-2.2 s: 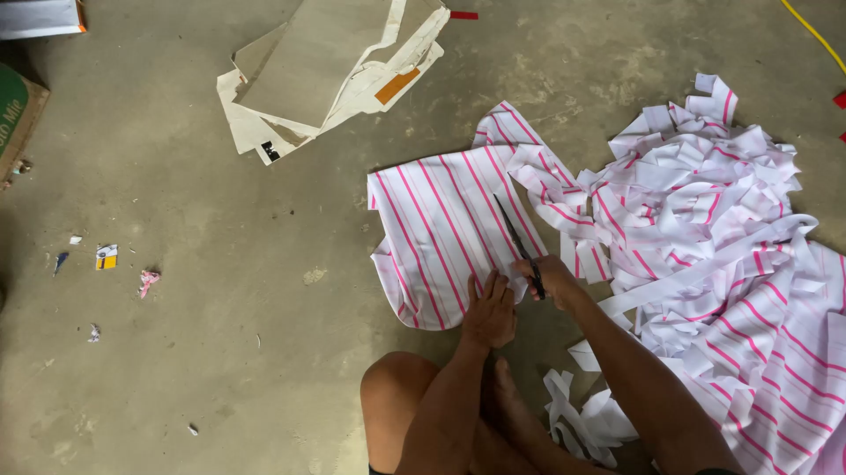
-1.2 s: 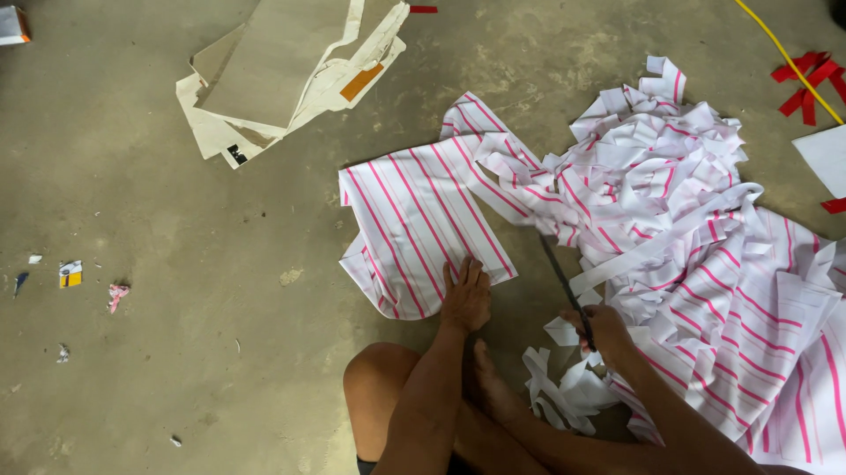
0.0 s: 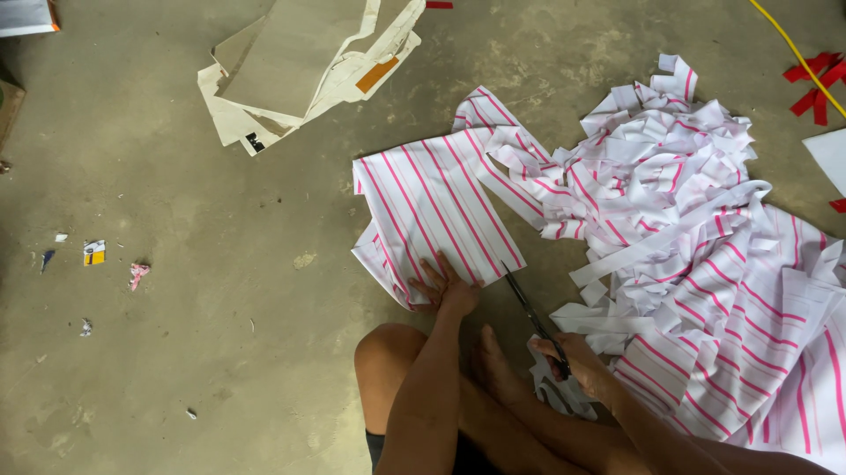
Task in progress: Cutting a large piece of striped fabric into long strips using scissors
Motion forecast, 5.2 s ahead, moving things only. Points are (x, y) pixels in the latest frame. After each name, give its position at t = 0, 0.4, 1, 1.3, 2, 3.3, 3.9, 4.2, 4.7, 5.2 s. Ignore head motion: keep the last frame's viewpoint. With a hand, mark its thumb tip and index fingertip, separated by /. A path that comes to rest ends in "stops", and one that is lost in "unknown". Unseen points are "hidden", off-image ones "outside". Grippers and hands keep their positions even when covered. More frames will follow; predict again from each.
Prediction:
black scissors: (537, 323) (535, 313) (529, 307) (522, 292) (509, 274) (488, 236) (480, 225) (491, 241) (545, 274) (547, 279)
left hand: (484, 280)/(436, 251) (479, 286)/(437, 249) (479, 287)/(438, 251) (481, 282)/(437, 249) (471, 252)/(443, 195) (467, 252)/(441, 194) (470, 253)/(441, 194) (467, 251)/(441, 194) (471, 237)/(475, 208) (519, 214)/(529, 178)
right hand: (532, 341)/(549, 357) (524, 329)/(543, 344) (521, 328)/(541, 343) (517, 312)/(533, 322) (499, 291)/(516, 305) (483, 254)/(495, 263) (469, 239)/(485, 252) (490, 264)/(504, 275) (535, 296)/(552, 318) (538, 298)/(554, 321)

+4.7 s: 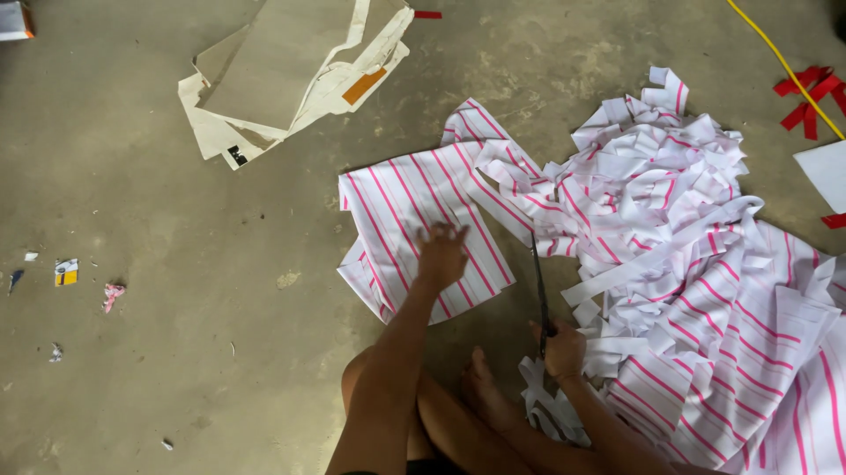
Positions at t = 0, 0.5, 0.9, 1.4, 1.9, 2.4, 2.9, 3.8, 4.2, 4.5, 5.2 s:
black scissors: (542, 296) (544, 301) (543, 299) (545, 300) (576, 348) (562, 333) (559, 333) (555, 330) (541, 313) (538, 310) (528, 302)
white fabric piece with pink stripes: (420, 231) (414, 238) (414, 236) (434, 236) stops
left hand: (465, 258)/(469, 227) (515, 235)/(525, 199) (487, 272)/(481, 276) (487, 290)/(449, 243) (494, 316)/(440, 258) (486, 327)/(444, 259) stops
right hand: (532, 319)/(549, 341) (534, 321)/(551, 344) (532, 320)/(549, 343) (534, 321)/(551, 345) (576, 373)/(597, 384) (558, 354)/(574, 363) (557, 356)/(572, 364) (554, 350)/(571, 360) (538, 337)/(556, 344) (536, 335)/(555, 343) (525, 322)/(543, 334)

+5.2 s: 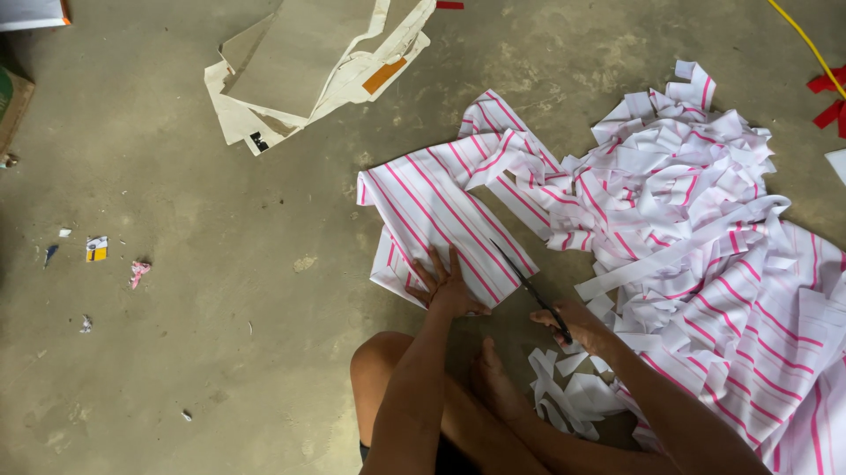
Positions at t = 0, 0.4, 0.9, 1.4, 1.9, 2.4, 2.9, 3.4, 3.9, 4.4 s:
black scissors: (534, 293) (530, 285) (520, 273) (509, 260) (502, 254) (545, 281) (547, 282) (545, 283) (565, 334) (573, 349)
left hand: (486, 315)/(449, 247) (487, 317)/(449, 246) (487, 318)/(450, 247) (486, 317)/(449, 246) (488, 317)/(450, 247) (484, 319)/(447, 248) (515, 249)/(518, 241) (479, 270)/(475, 266) (488, 302)/(483, 297) (499, 308)/(453, 259)
right hand: (531, 313)/(549, 326) (526, 305)/(542, 315) (511, 288)/(528, 301) (503, 278)/(520, 286) (496, 271)/(513, 279) (532, 303)/(548, 326) (538, 301)/(550, 325) (532, 301)/(550, 324) (567, 360)/(588, 373) (570, 372)/(593, 386)

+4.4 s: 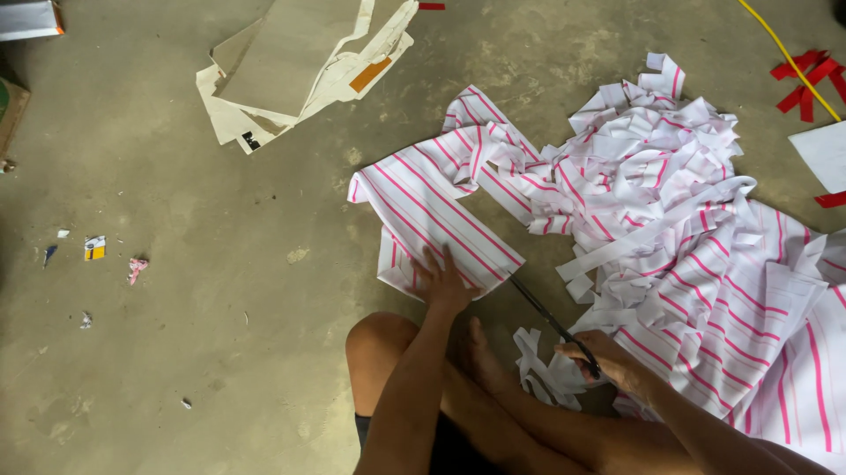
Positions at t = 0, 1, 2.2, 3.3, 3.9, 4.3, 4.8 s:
black scissors: (556, 326) (529, 298) (459, 257) (420, 211) (492, 249) (526, 247) (527, 214)
left hand: (486, 292)/(441, 246) (485, 306)/(441, 249) (484, 306)/(439, 249) (478, 305)/(436, 247) (475, 306)/(436, 248) (477, 260)/(465, 246) (497, 200)/(499, 161)
right hand: (554, 348)/(576, 360) (545, 332)/(564, 342) (504, 295)/(522, 302) (476, 265)/(490, 271) (514, 290)/(528, 303) (519, 286)/(535, 310) (521, 286)/(535, 310)

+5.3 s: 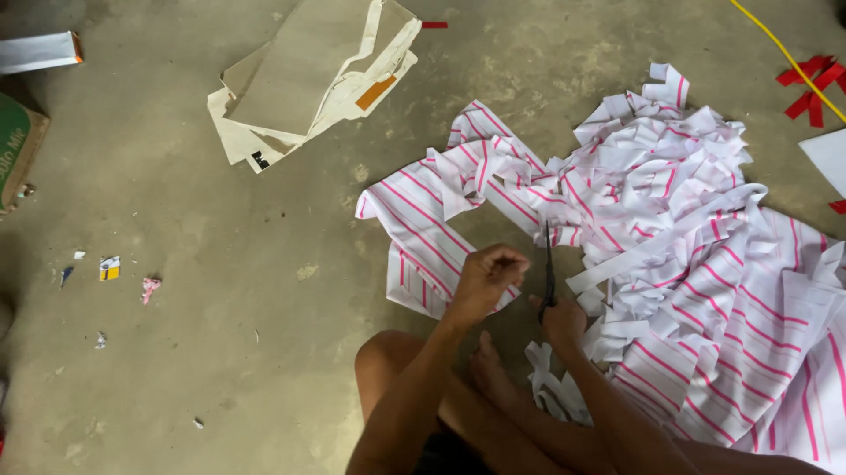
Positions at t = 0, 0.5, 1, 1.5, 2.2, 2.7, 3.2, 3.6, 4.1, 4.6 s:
black scissors: (550, 274) (553, 284) (520, 281) (520, 281) (520, 281) (520, 281) (520, 281) (520, 281) (535, 255) (501, 270)
white fabric piece with pink stripes: (428, 240) (430, 242) (432, 237) (433, 219) (469, 226) (486, 238) (440, 141) (456, 212) stops
left hand: (524, 268)/(526, 261) (479, 311)/(479, 302) (483, 300)/(484, 293) (478, 272)/(485, 258) (505, 275)/(489, 212) (425, 236)/(437, 215) (411, 213)/(402, 178) (437, 299)/(430, 291) (481, 287)/(478, 283) (488, 296)/(489, 293)
right hand: (535, 294)/(550, 315) (568, 316)/(572, 308) (522, 305)/(524, 283) (507, 264)/(495, 253) (507, 240)/(505, 248) (547, 234)/(541, 229) (511, 175)/(503, 168) (524, 275)/(519, 262) (552, 316)/(565, 306) (548, 327)/(553, 340)

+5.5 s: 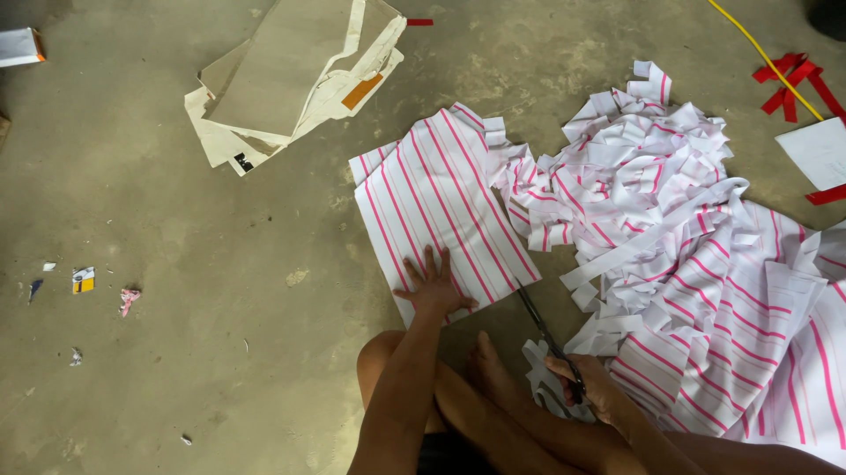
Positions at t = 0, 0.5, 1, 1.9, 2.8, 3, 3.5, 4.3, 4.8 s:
black scissors: (549, 338) (538, 326) (537, 329) (530, 308) (504, 259) (495, 252) (490, 235) (481, 220) (482, 225)
left hand: (479, 307)/(443, 247) (481, 309)/(444, 249) (480, 309)/(443, 249) (478, 252)/(457, 202) (478, 265)/(453, 207) stops
right hand: (544, 359)/(561, 381) (539, 348)/(555, 366) (544, 353)/(565, 363) (524, 330)/(541, 346) (510, 308)/(527, 320) (505, 300)/(523, 313) (502, 288)/(519, 301) (489, 262)/(506, 276) (490, 268)/(506, 277)

